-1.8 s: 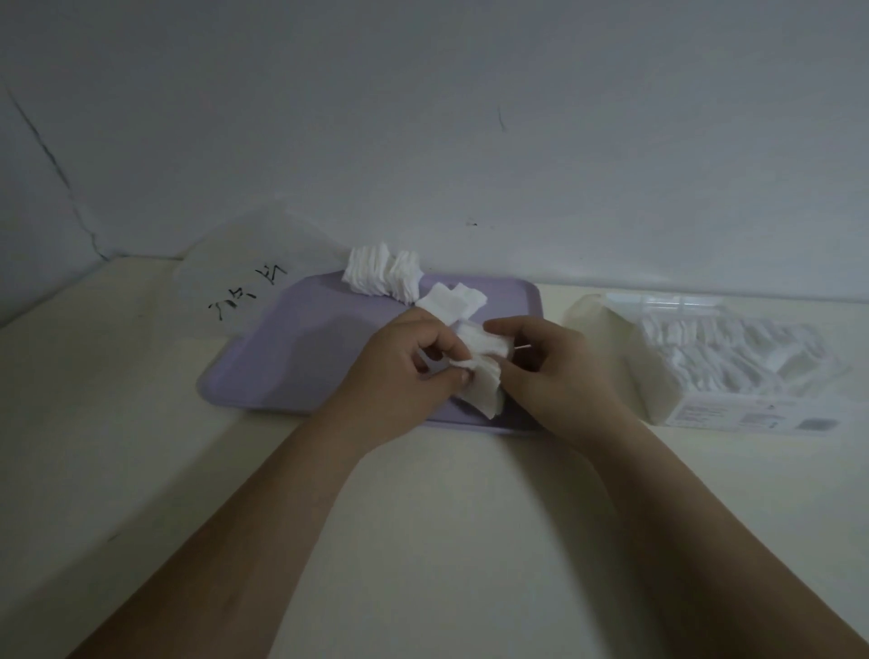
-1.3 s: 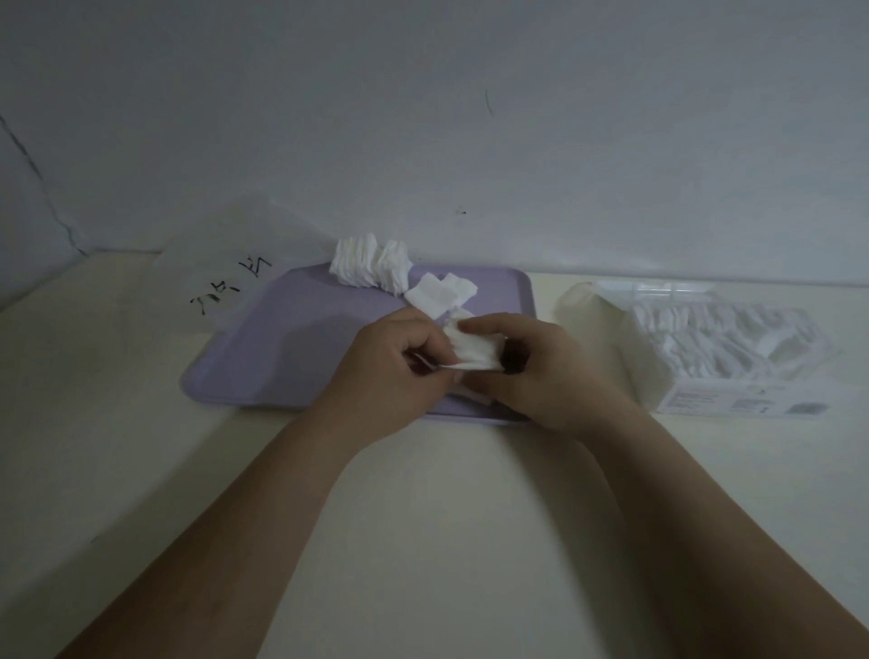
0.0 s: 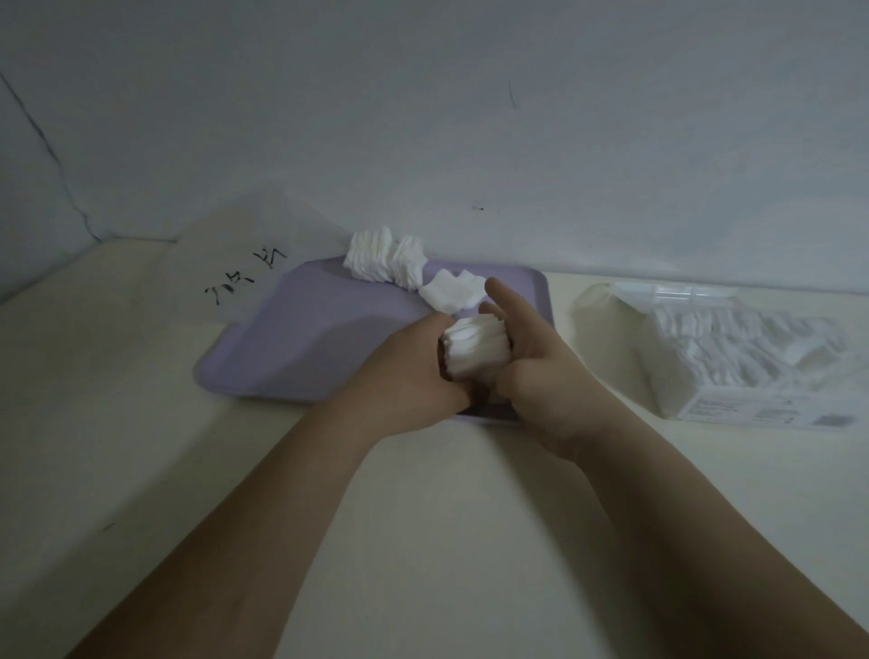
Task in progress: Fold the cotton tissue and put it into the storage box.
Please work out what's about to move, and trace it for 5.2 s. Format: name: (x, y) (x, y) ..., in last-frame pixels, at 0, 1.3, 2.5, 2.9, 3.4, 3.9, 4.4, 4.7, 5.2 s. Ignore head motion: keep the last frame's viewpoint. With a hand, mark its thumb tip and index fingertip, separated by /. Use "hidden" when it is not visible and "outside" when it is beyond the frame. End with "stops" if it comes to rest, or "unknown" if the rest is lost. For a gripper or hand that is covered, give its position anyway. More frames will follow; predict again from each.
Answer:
small stack of white cotton pads: (475, 347) (726, 291) (823, 342) hidden hidden hidden hidden hidden hidden
thin bunch of white cotton pads: (454, 289) (454, 289) (454, 289) (454, 289) (454, 289) (454, 289) (440, 291) (449, 310) (477, 355)
small stack of white cotton pads: (407, 262) (407, 262) (407, 262) (407, 262) (407, 262) (407, 262) (402, 252) (414, 257) (447, 285)
thick stack of white cotton pads: (369, 254) (369, 254) (369, 254) (369, 254) (369, 254) (369, 254) (357, 236) (371, 251) (371, 264)
left hand: (492, 389)/(486, 340) (666, 302)/(676, 277) (738, 368)/(789, 374) (742, 378)/(783, 384) (722, 381)/(739, 371) (626, 316)/(650, 292) (412, 262)/(395, 220) (412, 275)/(409, 270) (417, 328)/(428, 308)
right hand: (493, 386)/(484, 291) (738, 297)/(716, 290) (816, 357)/(826, 370) (784, 365)/(818, 370) (763, 363)/(792, 382) (685, 278)/(662, 289) (420, 302)/(441, 284) (434, 313)/(444, 307) (469, 363)/(488, 339)

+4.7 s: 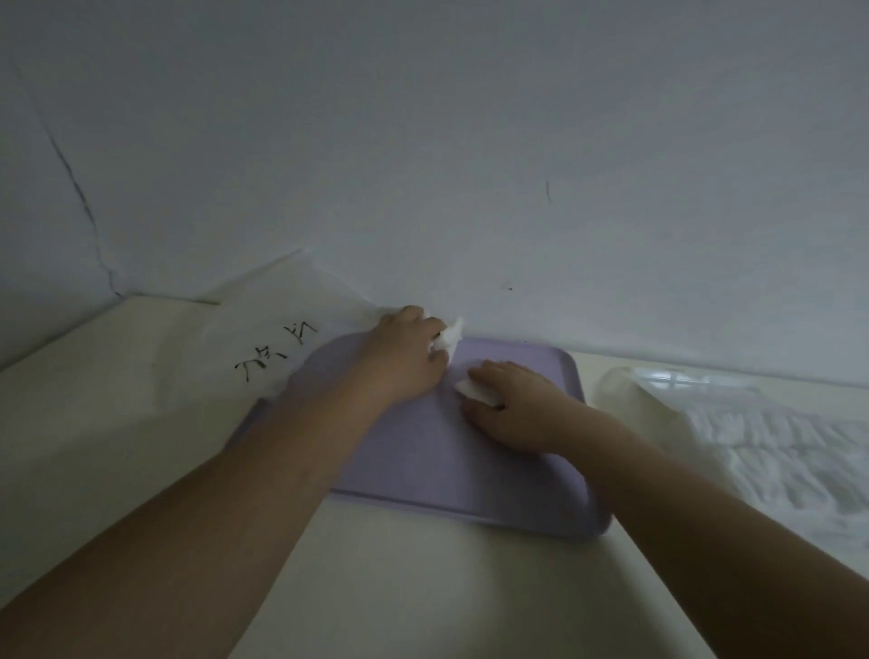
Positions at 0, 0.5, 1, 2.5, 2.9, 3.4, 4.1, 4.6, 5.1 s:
thin bunch of white cotton pads: (478, 390) (510, 443) (557, 406) (523, 434) (524, 426) (536, 420) (531, 422) (525, 436) (511, 443)
small stack of white cotton pads: (447, 337) (484, 378) stops
thick stack of white cotton pads: (405, 330) (409, 351) (415, 378) stops
left hand: (445, 355)/(438, 346) (456, 420)/(464, 395) (500, 423)/(508, 418) (518, 432)/(510, 421) (508, 422)/(487, 406) (502, 413)/(504, 407) (499, 415)/(496, 409) (517, 459)/(515, 453) (515, 464)/(519, 448)
right hand: (467, 398)/(474, 388) (505, 456)/(522, 427) (577, 385)/(573, 407) (554, 426)/(521, 417) (552, 428)/(520, 421) (563, 418)/(530, 407) (563, 408)/(523, 407) (551, 446)/(532, 416) (530, 414)/(521, 396)

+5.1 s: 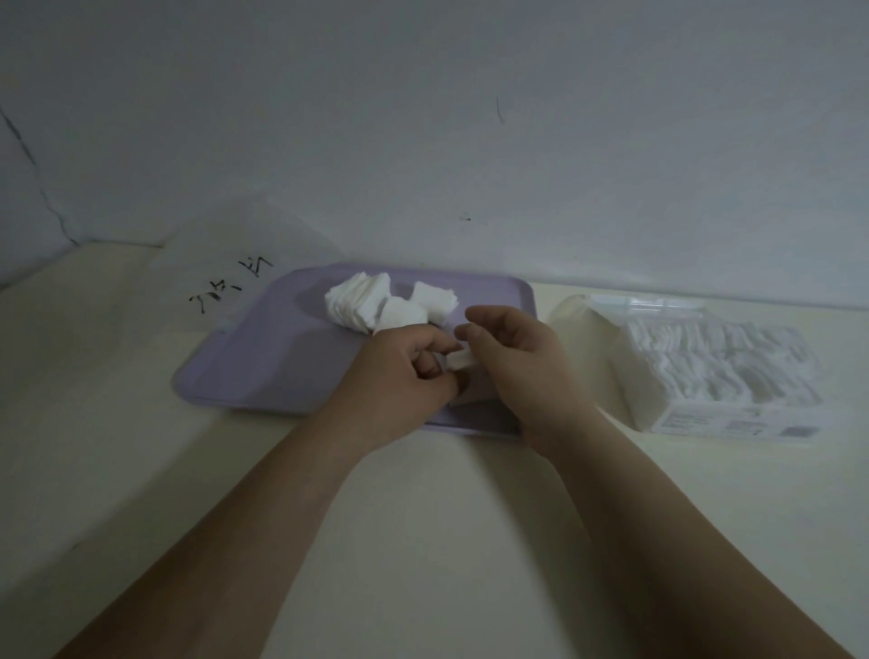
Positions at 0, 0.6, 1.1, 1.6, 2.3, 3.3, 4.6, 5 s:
thin bunch of white cotton pads: (459, 360) (462, 351) (485, 345) (488, 341) (454, 362) (460, 359) (511, 327) (483, 335)
small bunch of white cotton pads: (401, 315) (401, 315) (418, 328) (419, 339) (452, 372) (461, 362) (515, 329) (483, 337)
small stack of white cotton pads: (433, 302) (433, 302) (433, 302) (433, 302) (433, 302) (433, 302) (441, 334) (464, 372)
left hand: (460, 378)/(463, 362) (458, 361)/(452, 363) (414, 350)/(415, 329) (418, 338)/(426, 322) (457, 374)/(437, 346) (454, 379)/(454, 368) (436, 347)/(446, 316) (450, 378)/(458, 354)
right hand: (475, 332)/(469, 316) (467, 360)/(468, 332) (499, 340)/(490, 317) (503, 343)/(505, 308) (479, 363)/(467, 341) (488, 390)/(467, 312) (511, 337)/(522, 300) (486, 361)/(487, 337)

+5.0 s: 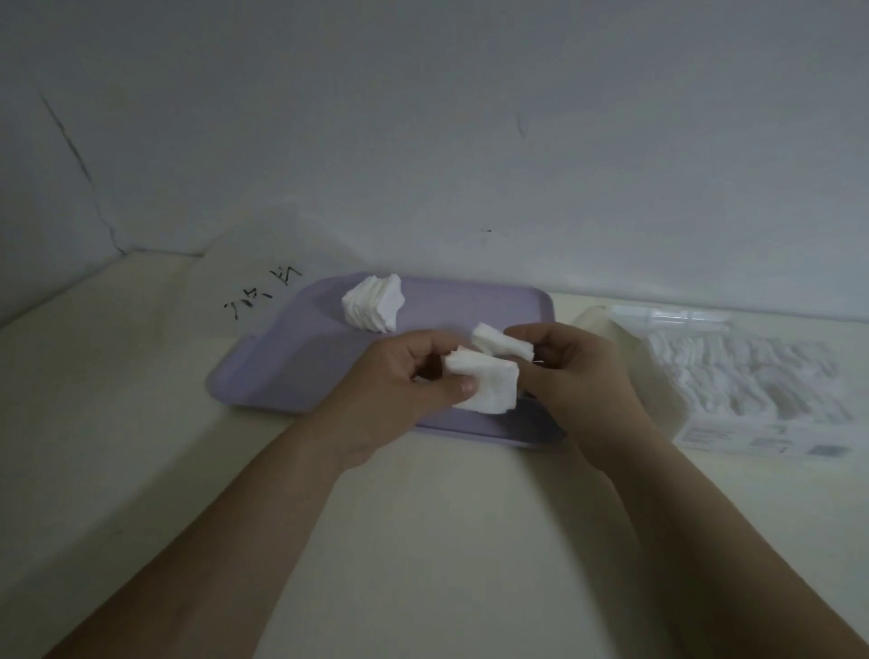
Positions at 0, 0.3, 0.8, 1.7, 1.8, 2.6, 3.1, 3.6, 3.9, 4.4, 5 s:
thin bunch of white cotton pads: (501, 344) (492, 347) (479, 358) (491, 362) (490, 360) (487, 370) (487, 370) (485, 362) (475, 372) (475, 380) (468, 385)
small stack of white cotton pads: (482, 380) (486, 382) (478, 365) (491, 366) (490, 364) (487, 372) (486, 372) (484, 362) (475, 374) (473, 381) (466, 387)
left hand: (468, 385)/(476, 363) (472, 389)/(471, 362) (466, 369)/(450, 349) (510, 371)/(475, 372) (498, 367)/(475, 372) (467, 358)/(475, 352) (469, 363)/(473, 357) (459, 344)/(459, 336) (471, 374)/(474, 344) (457, 360)/(467, 354) (462, 367)/(470, 360)
right hand: (504, 370)/(506, 346) (505, 373)/(497, 351) (502, 382)/(491, 337) (474, 391)/(475, 340) (467, 392)/(471, 338) (467, 394)/(468, 332) (466, 396)/(469, 327) (476, 391)/(487, 314) (465, 399)/(467, 330) (463, 404)/(466, 348) (461, 413)/(458, 358)

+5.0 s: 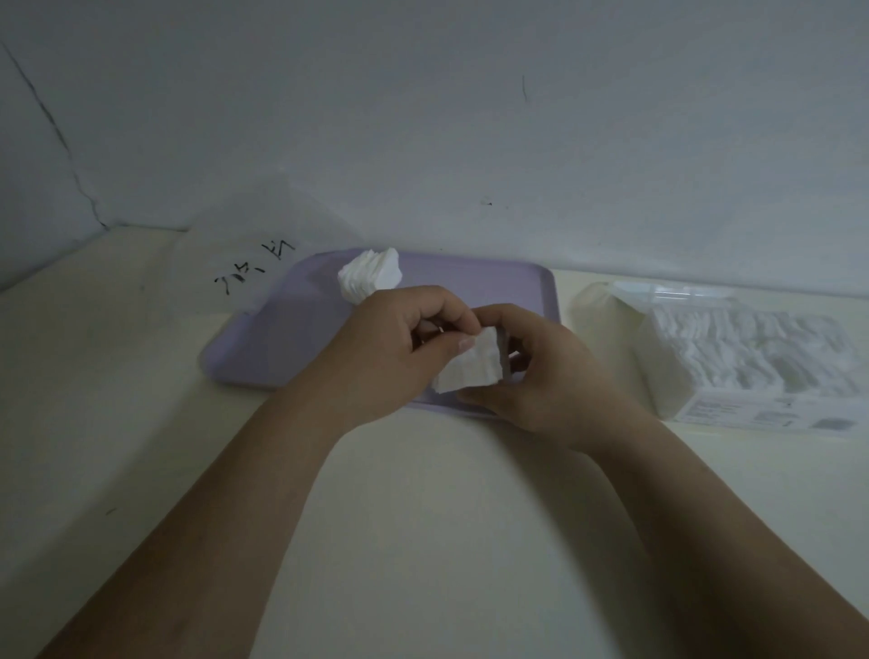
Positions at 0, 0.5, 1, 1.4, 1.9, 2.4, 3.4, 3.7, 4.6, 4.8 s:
thin bunch of white cotton pads: (471, 360) (477, 353) (480, 347) (475, 347) (471, 349) (473, 350) (535, 309) (694, 330) outside outside
small stack of white cotton pads: (470, 361) (477, 356) (480, 347) (475, 347) (471, 349) (473, 350) (535, 309) (694, 330) outside outside
left hand: (465, 341)/(474, 334) (466, 343)/(458, 288) (489, 392)/(459, 341) (485, 393)/(474, 353) (479, 385)/(452, 342) (481, 379)/(467, 348) (513, 305)/(513, 278) (700, 358)/(679, 262) (780, 351)/(831, 341) (820, 378)/outside
right hand: (463, 388)/(460, 332) (482, 361)/(476, 326) (512, 386)/(491, 287) (493, 381)/(490, 294) (492, 380)/(502, 293) (492, 378)/(483, 302) (557, 323)/(532, 292) (704, 328)/(681, 333) outside outside

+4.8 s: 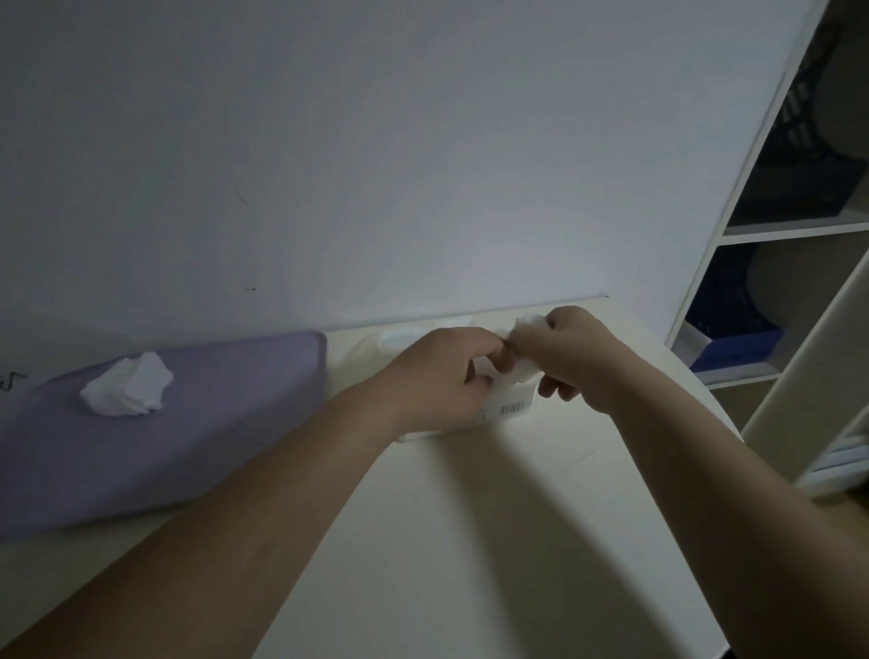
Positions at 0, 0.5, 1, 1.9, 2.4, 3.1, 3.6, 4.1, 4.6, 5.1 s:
thin bunch of white cotton pads: (527, 338) (534, 338) (502, 343) (488, 351) hidden hidden hidden hidden hidden hidden
small stack of white cotton pads: (527, 338) (534, 338) (502, 343) (488, 351) hidden hidden hidden hidden hidden hidden
thick stack of white cotton pads: (126, 385) (126, 385) (126, 385) (126, 385) (126, 385) (126, 385) (153, 380) (229, 408) stops
left hand: (476, 380)/(503, 373) (504, 394)/(507, 368) (482, 389)/(504, 365) (480, 397)/(494, 375) (479, 397)/(488, 378) (281, 386)/(289, 382) (163, 380)/(157, 369) (213, 426)/(214, 372) (192, 437)/(221, 404) (230, 438)/(211, 427)
right hand: (523, 335)/(527, 362) (524, 337)/(537, 340) (522, 351)/(513, 349) (476, 370)/(510, 370) (509, 362)/(510, 365) (292, 354)/(292, 363) (220, 401)/(220, 372) (259, 401)/(236, 368) (248, 419)/(242, 378) (248, 441)/(241, 365)

